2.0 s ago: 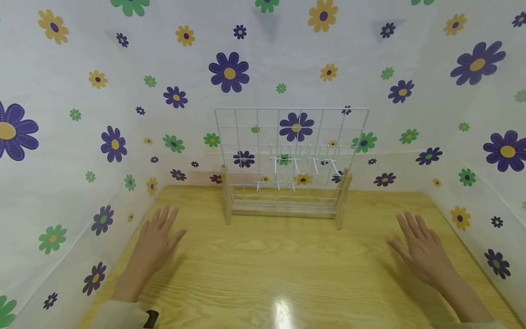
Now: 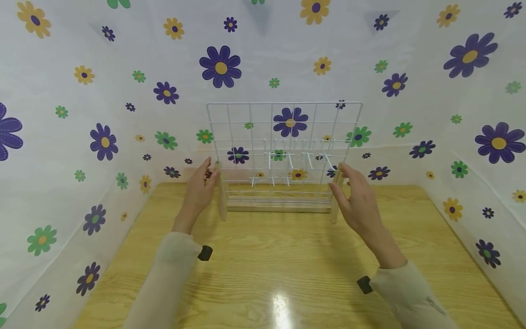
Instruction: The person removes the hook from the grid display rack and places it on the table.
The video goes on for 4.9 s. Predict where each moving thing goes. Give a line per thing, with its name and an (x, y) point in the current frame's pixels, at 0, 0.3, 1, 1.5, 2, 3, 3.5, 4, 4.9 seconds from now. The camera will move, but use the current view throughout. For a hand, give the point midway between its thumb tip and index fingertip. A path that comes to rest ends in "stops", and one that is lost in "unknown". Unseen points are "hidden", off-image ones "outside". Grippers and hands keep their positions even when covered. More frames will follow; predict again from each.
white wire hook: (326, 156) (326, 156) (325, 156) (326, 156) (327, 154) (344, 152) (370, 157) (387, 173) (388, 194)
right hand: (334, 175) (331, 171) (327, 165) (329, 166) (333, 161) (358, 159) (388, 168) (403, 180) (403, 201)

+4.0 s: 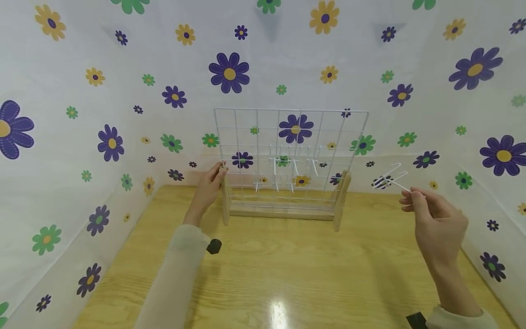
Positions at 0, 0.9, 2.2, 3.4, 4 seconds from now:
white wire hook: (392, 181) (393, 203) (378, 235) (373, 243) (374, 246)
right hand: (408, 189) (409, 210) (389, 236) (385, 246) (387, 257)

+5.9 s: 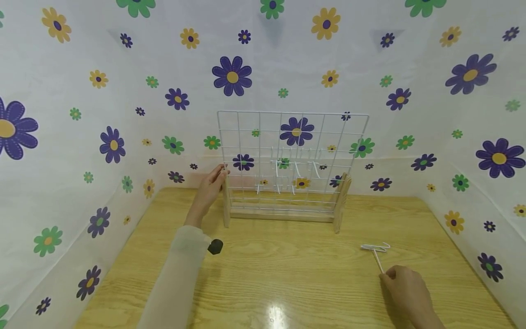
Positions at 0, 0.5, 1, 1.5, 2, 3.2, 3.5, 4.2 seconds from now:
right hand: (382, 275) (378, 257) (360, 221) (343, 202) (326, 188) (313, 173) (315, 172) (325, 163)

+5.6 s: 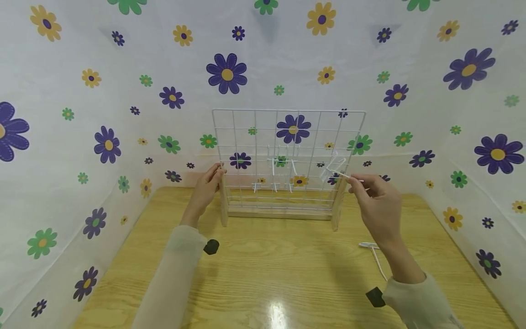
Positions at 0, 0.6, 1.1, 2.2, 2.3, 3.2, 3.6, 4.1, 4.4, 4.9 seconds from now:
white wire hook: (335, 171) (339, 189) (347, 206) (335, 237) (334, 239) (332, 242) (333, 244) stops
right hand: (349, 179) (354, 197) (360, 212) (344, 240) (343, 242) (340, 245) (340, 250) (342, 262) (341, 266) (339, 271)

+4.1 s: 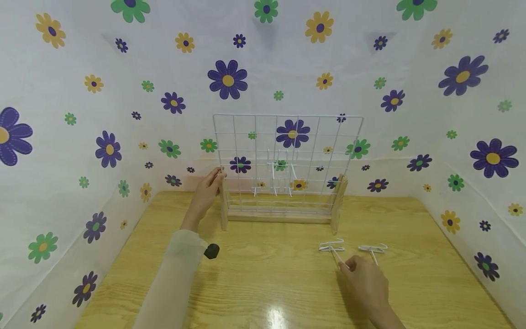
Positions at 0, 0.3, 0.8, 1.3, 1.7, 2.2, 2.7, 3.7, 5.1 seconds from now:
right hand: (342, 265) (341, 269) (339, 274) (337, 275) (337, 275) (337, 274) (340, 260) (315, 203) (293, 173)

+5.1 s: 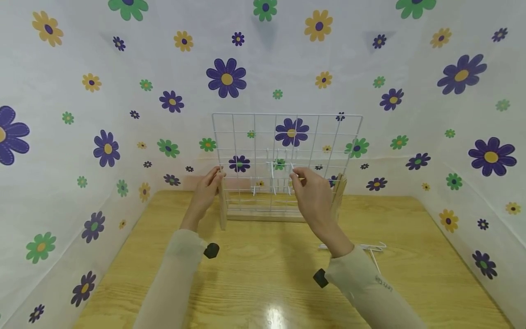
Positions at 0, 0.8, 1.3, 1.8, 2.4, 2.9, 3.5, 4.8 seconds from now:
white wire hook: (291, 165) (293, 160) (298, 157) (304, 156) (322, 160) (333, 172) (341, 190) (323, 221)
right hand: (293, 172) (300, 164) (305, 161) (312, 161) (330, 165) (343, 179) (354, 197) (331, 227)

